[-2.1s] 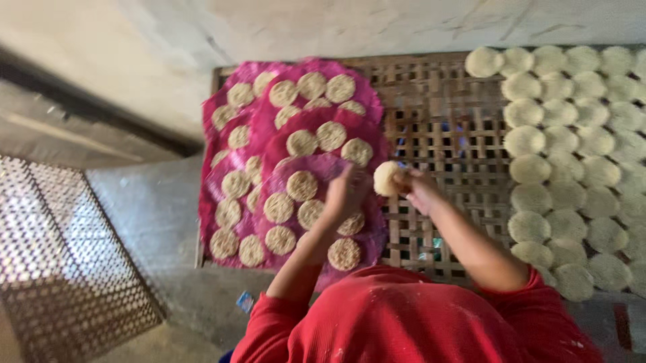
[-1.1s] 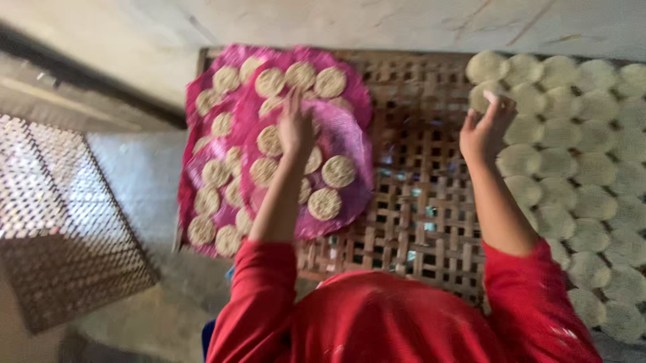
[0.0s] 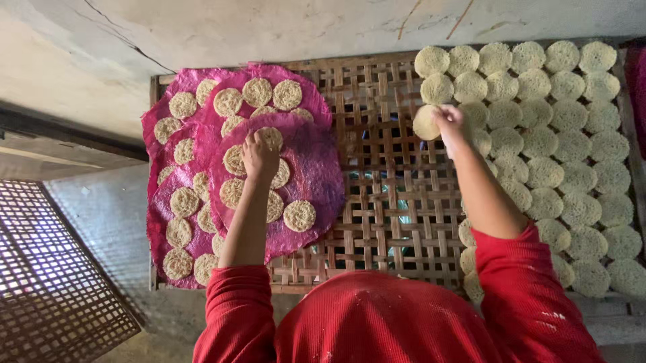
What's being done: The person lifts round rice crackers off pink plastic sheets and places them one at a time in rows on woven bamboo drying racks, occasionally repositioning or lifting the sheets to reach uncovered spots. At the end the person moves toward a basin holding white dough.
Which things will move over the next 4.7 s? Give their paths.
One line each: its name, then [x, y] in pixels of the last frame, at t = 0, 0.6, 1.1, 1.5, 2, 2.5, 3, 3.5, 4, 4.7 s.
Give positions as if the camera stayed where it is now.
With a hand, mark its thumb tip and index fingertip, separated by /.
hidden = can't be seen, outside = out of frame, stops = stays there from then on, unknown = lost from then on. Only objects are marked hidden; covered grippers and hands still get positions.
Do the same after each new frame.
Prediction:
round rice cracker: [268, 140] [331, 141] [437, 147] stops
round rice cracker: [277, 172] [277, 172] [276, 172] [286, 175] [421, 178] [440, 176] stops
round rice cracker: [300, 215] [300, 215] [300, 215] [300, 215] [300, 217] [310, 224] [438, 208] [441, 216] stops
round rice cracker: [271, 206] [271, 206] [271, 206] [271, 206] [271, 206] [271, 206] [268, 210] [276, 201] [409, 238] [435, 243]
round rice cracker: [234, 193] [234, 193] [234, 193] [234, 193] [234, 193] [234, 193] [234, 193] [234, 193] [242, 204] [259, 220]
left hand: [279, 139]/[257, 124] [327, 151]/[326, 150] [273, 171]/[265, 156] [292, 162]/[291, 168] [304, 220]/[290, 197] [317, 221]/[316, 223] [278, 222]/[258, 207] [285, 206]/[280, 201] [258, 205]/[237, 193] [255, 220]/[254, 225]
right hand: [433, 108]/[431, 103] [384, 145]/[378, 141] [447, 136]/[446, 128] [415, 151]/[413, 146] [429, 172]/[432, 166] [417, 190]/[417, 185] [440, 204]/[443, 198] [407, 208]/[411, 197] [421, 229]/[411, 224] [438, 240]/[453, 232]

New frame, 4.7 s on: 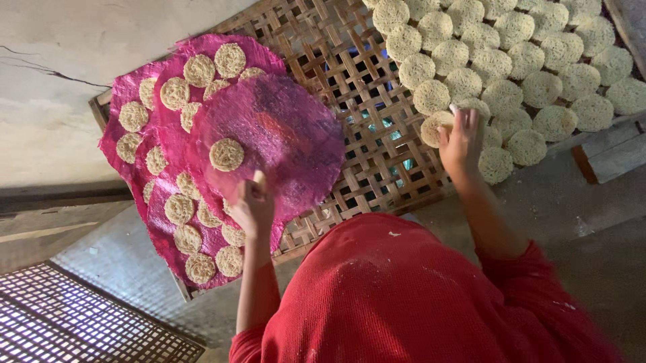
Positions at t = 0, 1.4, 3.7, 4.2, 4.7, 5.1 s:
round purple-pink plastic sheet: [268, 149] [318, 147] hidden hidden hidden hidden
round crimson-pink plastic sheet: hidden [263, 134] [263, 134] [263, 134] [265, 147] [265, 146]
round rice cracker: [438, 129] [436, 112] stops
round rice cracker: [259, 182] [448, 139] stops
round rice cracker: [226, 154] [321, 175] [459, 151] stops
round rice cracker: hidden [245, 104] [245, 104] [246, 91] outside outside
left hand: [255, 184]/[258, 190] [315, 183]/[295, 167] [257, 97]/[237, 90] [250, 85]/[246, 91] [236, 128]/[208, 120] [229, 127]/[222, 129]
right hand: [440, 127]/[452, 110] [320, 166]/[318, 171] outside [286, 87]/[282, 87] outside outside

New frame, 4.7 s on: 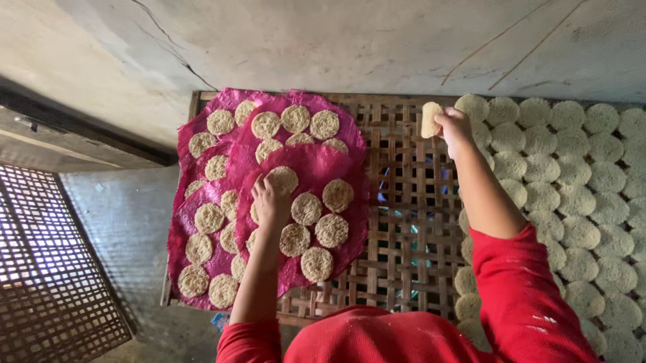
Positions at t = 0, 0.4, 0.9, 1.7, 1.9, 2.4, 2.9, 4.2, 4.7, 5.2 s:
round rice cracker: [431, 120] [439, 109] stops
round rice cracker: [282, 180] [284, 179] [384, 155] [443, 134] stops
round rice cracker: [338, 195] [338, 195] [338, 195] [354, 191] [396, 190] [442, 158] stops
round rice cracker: [306, 209] [306, 209] [306, 209] [306, 209] [306, 209] [308, 203] [357, 214] [442, 188] stops
round rice cracker: [331, 230] [331, 230] [331, 230] [331, 230] [331, 230] [331, 230] [331, 230] [417, 224] [444, 218] [443, 220]
round rice cracker: [317, 264] [317, 264] [317, 264] [317, 264] [317, 264] [317, 264] [317, 264] hidden [322, 273] [427, 259]
left hand: [287, 189]/[268, 171] [281, 182]/[274, 179] [384, 174]/[384, 164] [358, 186]/[356, 194] [377, 199]/[369, 190] [311, 209]/[294, 196] [362, 221]/[353, 209] [343, 259]/[342, 240] [320, 270]/[320, 262] [322, 245]/[312, 229]
right hand: [430, 114]/[428, 113] [445, 100]/[454, 88] [403, 147]/[396, 146] [396, 171]/[393, 167] [401, 183]/[394, 180] [445, 160]/[453, 138] [372, 210]/[360, 212] [421, 227]/[424, 215] [444, 225]/[455, 209] [427, 258]/[427, 245]

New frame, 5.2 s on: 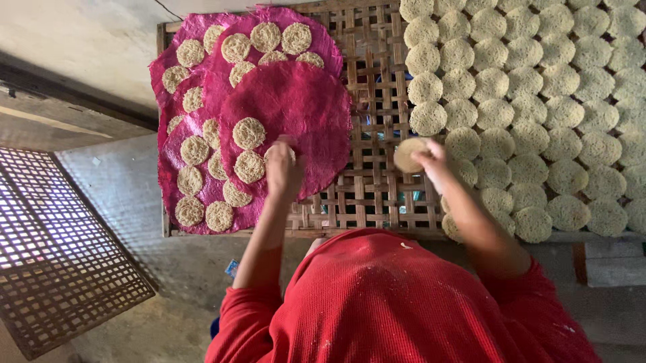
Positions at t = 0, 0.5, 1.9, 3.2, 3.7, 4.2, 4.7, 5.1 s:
round crimson-pink plastic sheet: [286, 131] [286, 131] [280, 135] [340, 167] [341, 180] [341, 180] [323, 187] [435, 145]
round rice cracker: [411, 155] [424, 145] stops
round rice cracker: [282, 157] [283, 159] [426, 175] stops
round rice cracker: [248, 133] [248, 133] [315, 141] [420, 198] stops
round rice cracker: [249, 166] [249, 166] [249, 166] [345, 221] [423, 229] [420, 231] [423, 226] [423, 226]
left hand: [305, 153]/[294, 139] [279, 152]/[271, 148] [313, 152]/[310, 146] [337, 224]/[327, 205] [307, 218]/[300, 199] [292, 213]/[275, 197] [279, 181]/[260, 158] [418, 126]/[424, 109]
right hand: [410, 155]/[411, 145] [424, 141]/[431, 126] [352, 165]/[348, 157] [347, 214]/[344, 210] [428, 232]/[433, 217] [430, 225]/[442, 210] [418, 200]/[430, 186] [526, 119]/[522, 104]

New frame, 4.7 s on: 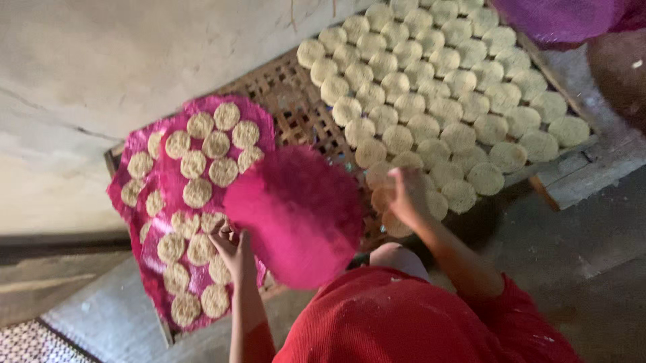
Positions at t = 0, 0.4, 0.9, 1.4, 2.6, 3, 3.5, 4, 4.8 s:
round crimson-pink plastic sheet: [296, 215] [372, 138] outside hidden hidden hidden hidden hidden hidden
round magenta plastic sheet: [215, 151] [215, 151] [215, 151] [215, 151] [227, 144] [226, 146] [238, 159] [247, 165] [246, 163]
round rice cracker: [250, 160] [250, 160] [250, 160] [250, 160] [258, 153] [258, 131] [288, 59] [289, 55] [295, 56]
round rice cracker: [200, 125] [200, 125] [200, 125] [200, 125] [200, 125] [200, 125] [200, 125] [213, 124] [299, 81]
left hand: [255, 227]/[230, 214] [342, 126]/[342, 111] [348, 165]/[338, 158] [303, 188]/[293, 178] [260, 188]/[253, 179] [253, 189]/[253, 181] [250, 157]/[253, 154] [238, 123]/[227, 119] [226, 129]/[209, 116]
right hand: [380, 189]/[384, 173] [423, 86]/[416, 77] outside [384, 48]/[382, 35] [259, 164]/[256, 157] [254, 122]/[259, 121] [286, 48]/[286, 40] [286, 53]/[285, 30] [303, 77]/[305, 72]

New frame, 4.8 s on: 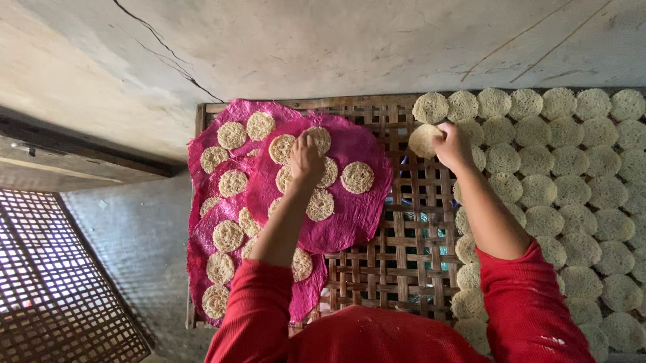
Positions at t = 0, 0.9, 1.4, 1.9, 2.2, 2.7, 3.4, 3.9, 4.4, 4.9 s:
round magenta plastic sheet: [321, 184] [330, 183] [330, 181] [349, 182] [340, 184] [340, 184] [340, 184] [340, 184] [340, 184] [347, 192]
round rice cracker: [317, 140] [382, 154] [433, 160] stops
round rice cracker: [283, 149] [283, 149] [296, 146] [354, 154] [440, 166] [437, 193] stops
round rice cracker: [356, 177] [356, 177] [356, 177] [356, 177] [356, 177] [375, 194] [429, 228] [440, 230] stops
round rice cracker: [319, 205] [319, 205] [319, 205] [319, 205] [319, 205] [319, 205] [329, 214] [330, 213] [371, 265] [438, 263]
left hand: [323, 151]/[313, 130] [330, 159]/[318, 143] [293, 149]/[284, 150] [348, 163]/[337, 144] [324, 163]/[313, 147] [366, 192]/[367, 170] [333, 213]/[323, 193] [332, 197]/[323, 198] [344, 258]/[337, 243] [283, 201]/[274, 192]
right hand: [430, 137]/[433, 132] [384, 148]/[383, 147] [432, 156]/[440, 144] [357, 138]/[354, 137] [437, 159]/[441, 153] [441, 186]/[451, 175] [430, 225]/[434, 218] [427, 223]/[434, 212] [378, 254]/[373, 250] [441, 252]/[457, 240]

